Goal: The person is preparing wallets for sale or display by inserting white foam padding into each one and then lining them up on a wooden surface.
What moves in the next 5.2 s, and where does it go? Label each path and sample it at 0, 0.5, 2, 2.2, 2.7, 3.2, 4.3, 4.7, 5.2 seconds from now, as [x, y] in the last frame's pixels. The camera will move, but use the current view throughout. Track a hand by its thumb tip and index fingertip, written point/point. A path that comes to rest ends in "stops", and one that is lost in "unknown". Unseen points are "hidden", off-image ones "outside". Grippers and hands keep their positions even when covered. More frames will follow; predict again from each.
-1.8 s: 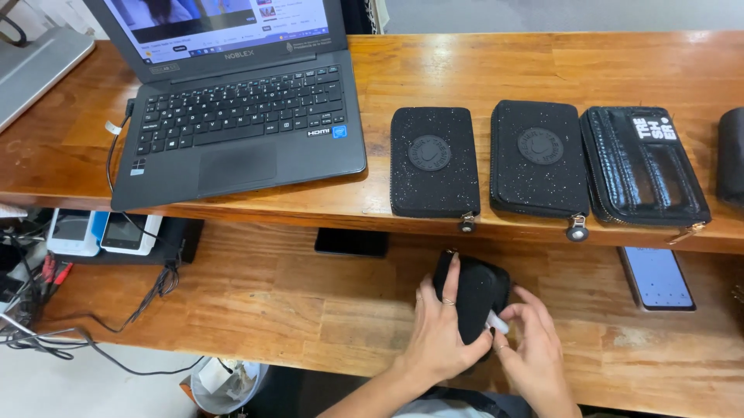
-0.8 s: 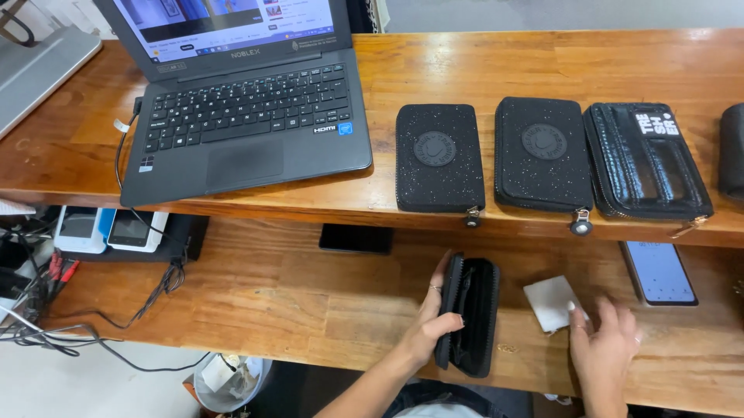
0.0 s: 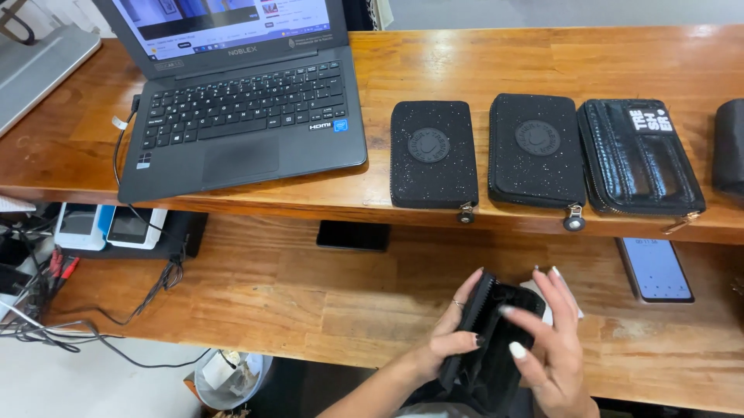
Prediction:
black speckled zip wallet: [493, 341] [495, 335] [500, 314] [499, 321] [500, 323] [502, 321] [485, 324] [491, 338] [485, 305]
left hand: [477, 341]/[481, 272] [488, 350]/[475, 259] [512, 332]/[470, 258] [493, 324]/[469, 259] [492, 324]/[476, 257] [478, 317]/[472, 251] [468, 311]/[477, 264] [461, 314]/[482, 330] [476, 315]/[436, 243]
right hand: [531, 343]/[516, 306] [542, 327]/[540, 315] [521, 300]/[519, 298] [515, 303]/[518, 302] [515, 307]/[515, 313] [517, 362]/[511, 371] [495, 369]/[488, 307] outside/[509, 372] [488, 358]/[540, 290]

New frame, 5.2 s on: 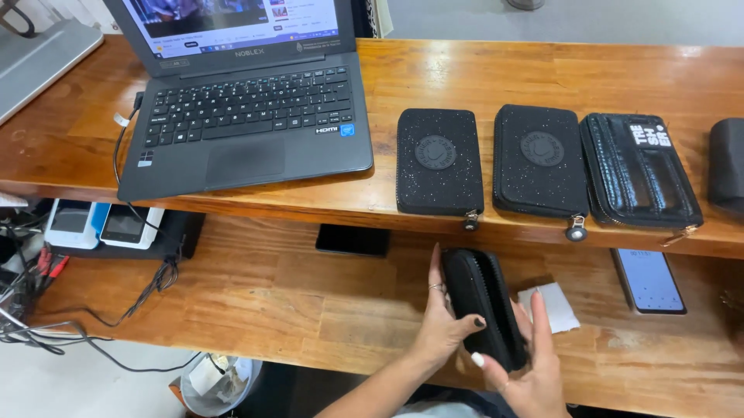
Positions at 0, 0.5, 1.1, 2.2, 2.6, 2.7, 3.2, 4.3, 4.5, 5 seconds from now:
black speckled zip wallet: [484, 308] [490, 298] [483, 317] [513, 366] [500, 322] [498, 317] [468, 343] [482, 321] [529, 327] [510, 196]
black speckled zip wallet: [439, 161] [439, 161] [439, 161] [439, 161] [439, 161] [439, 161] [439, 161] [439, 161] [439, 161] [443, 252]
left hand: [476, 317]/[435, 246] [440, 279]/[461, 279] [474, 326]/[476, 286] [505, 411]/[522, 330] [511, 381]/[490, 282] [500, 372]/[483, 273] [461, 302]/[480, 289] [448, 287]/[498, 300] [471, 304]/[465, 283] [414, 294]/[443, 266]
right hand: [486, 361]/[537, 294] [513, 349]/[506, 328] [474, 363]/[530, 276] [567, 335]/[543, 320] [518, 384]/[503, 356] [503, 373]/[485, 349] [476, 345]/[463, 327] [496, 401]/[488, 346] [567, 393]/[563, 359] [534, 254]/[543, 225]

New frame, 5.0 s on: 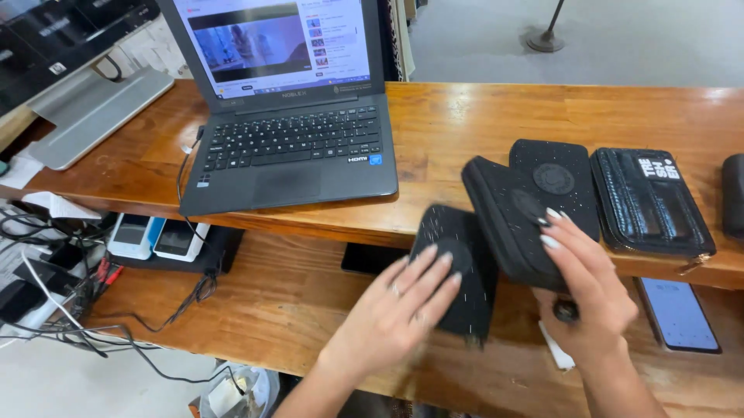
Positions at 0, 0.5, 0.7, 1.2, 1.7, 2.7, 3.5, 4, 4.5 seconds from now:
black speckled zip wallet: [520, 223] [444, 188] stops
black speckled zip wallet: [456, 271] [458, 348] [472, 353] [504, 339] [489, 346] [497, 362] [469, 333] [497, 347] [507, 349]
black speckled zip wallet: [558, 183] [558, 183] [547, 183] [610, 187] stops
glossy black wallet with white lettering: [651, 201] [651, 201] [650, 201] [710, 206] stops
white foam pad: hidden hidden hidden hidden hidden hidden hidden [484, 344] [505, 358]
left hand: [428, 306]/[455, 283] [427, 382]/[445, 363] [439, 391]/[460, 367] [465, 355]/[468, 322] [469, 373]/[487, 323] [501, 358]/[499, 307] [453, 296]/[480, 331] [465, 326]/[481, 316] [497, 346]/[473, 300]
right hand: [540, 274]/[546, 247] [440, 284]/[441, 211] [493, 231]/[509, 177] [623, 265]/[618, 197] [514, 341]/[513, 304] [530, 323]/[521, 321] outside/[476, 401] [532, 360]/[547, 325] [508, 379]/[509, 329]

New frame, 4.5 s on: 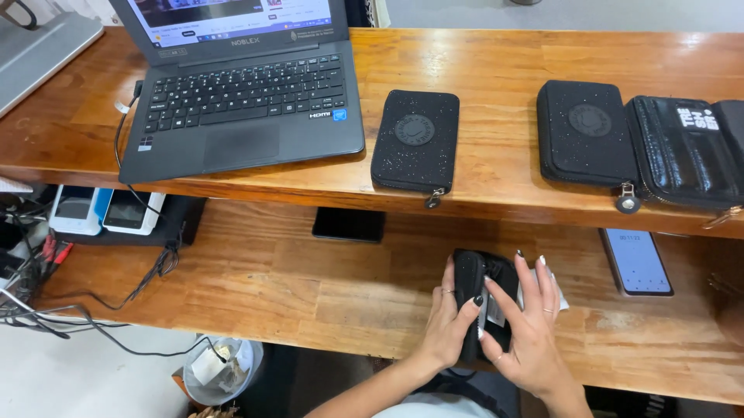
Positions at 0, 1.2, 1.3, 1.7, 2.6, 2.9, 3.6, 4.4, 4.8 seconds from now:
black speckled zip wallet: [484, 302] [469, 296] [470, 295] [482, 297] [482, 289] [480, 290] [477, 290] [457, 299] [461, 295]
white foam pad: [482, 311] [591, 305] [576, 307] [560, 300] stops
left hand: [474, 300]/[451, 257] [452, 277]/[449, 253] [453, 276]/[450, 250] [473, 290]/[453, 247] [485, 305]/[450, 247] [482, 305]/[446, 246] [474, 304]/[439, 249] [444, 290]/[427, 249] [455, 301]/[427, 252]
right hand: [484, 331]/[487, 283] [604, 325]/[631, 323] [593, 327]/[617, 322] [504, 303]/[515, 296] [505, 297]/[507, 292] [501, 296]/[504, 274] [494, 295]/[490, 290] [464, 331]/[464, 333] [465, 333]/[465, 326]

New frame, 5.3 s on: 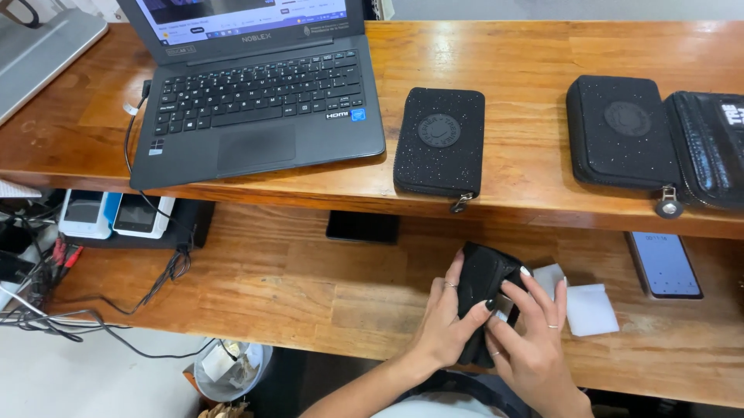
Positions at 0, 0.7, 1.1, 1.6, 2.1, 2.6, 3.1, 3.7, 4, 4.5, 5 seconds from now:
black speckled zip wallet: [488, 300] [506, 303] [504, 287] [512, 309] [504, 293] [502, 292] [501, 296] [495, 295] [492, 281] [498, 294] [557, 366]
left hand: [486, 305]/[457, 250] [502, 336]/[491, 260] [505, 323]/[475, 243] [498, 344]/[480, 258] [493, 331]/[475, 246] [489, 329]/[476, 251] [493, 333]/[476, 253] [480, 295]/[463, 262] [490, 292]/[484, 276] [488, 293]/[489, 285] [540, 371]/[548, 342]
right hand: [491, 325]/[494, 326] [515, 319]/[510, 321] [506, 313]/[506, 313] [557, 271]/[557, 274] [506, 306]/[504, 304] [510, 297]/[508, 299] [532, 278]/[523, 276] [527, 314]/[535, 270] [524, 336]/[558, 286] [542, 351]/[539, 350] [616, 330]/[603, 316]

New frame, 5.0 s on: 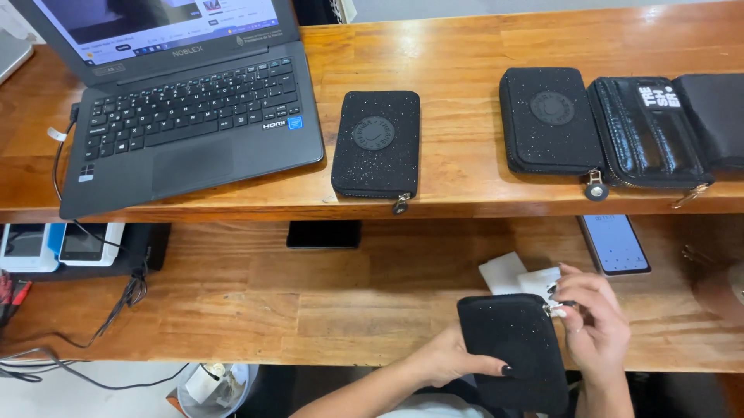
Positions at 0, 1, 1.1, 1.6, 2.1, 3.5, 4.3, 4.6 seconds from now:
black speckled zip wallet: [377, 144] [377, 144] [377, 144] [377, 144] [377, 144] [377, 133] [375, 125] [375, 124]
black speckled zip wallet: [513, 352] [459, 305] [462, 307] [481, 348] [518, 262] [458, 128] [458, 118] [458, 118]
black speckled zip wallet: [551, 121] [551, 121] [551, 121] [551, 121] [551, 121] [551, 121] [554, 162] [638, 272]
left hand: [498, 359]/[507, 329] [483, 329]/[424, 233] [483, 338]/[428, 236] [477, 389]/[478, 291] [451, 318]/[416, 229] [376, 186]/[385, 157] [450, 211]/[436, 138] [432, 297]/[443, 290]
right hand: [561, 312]/[551, 299] [496, 298]/[497, 292] [506, 307]/[504, 309] [496, 300]/[490, 286] [523, 303]/[566, 257] [471, 176]/[444, 149] [554, 232]/[554, 165] [596, 285]/[630, 260]

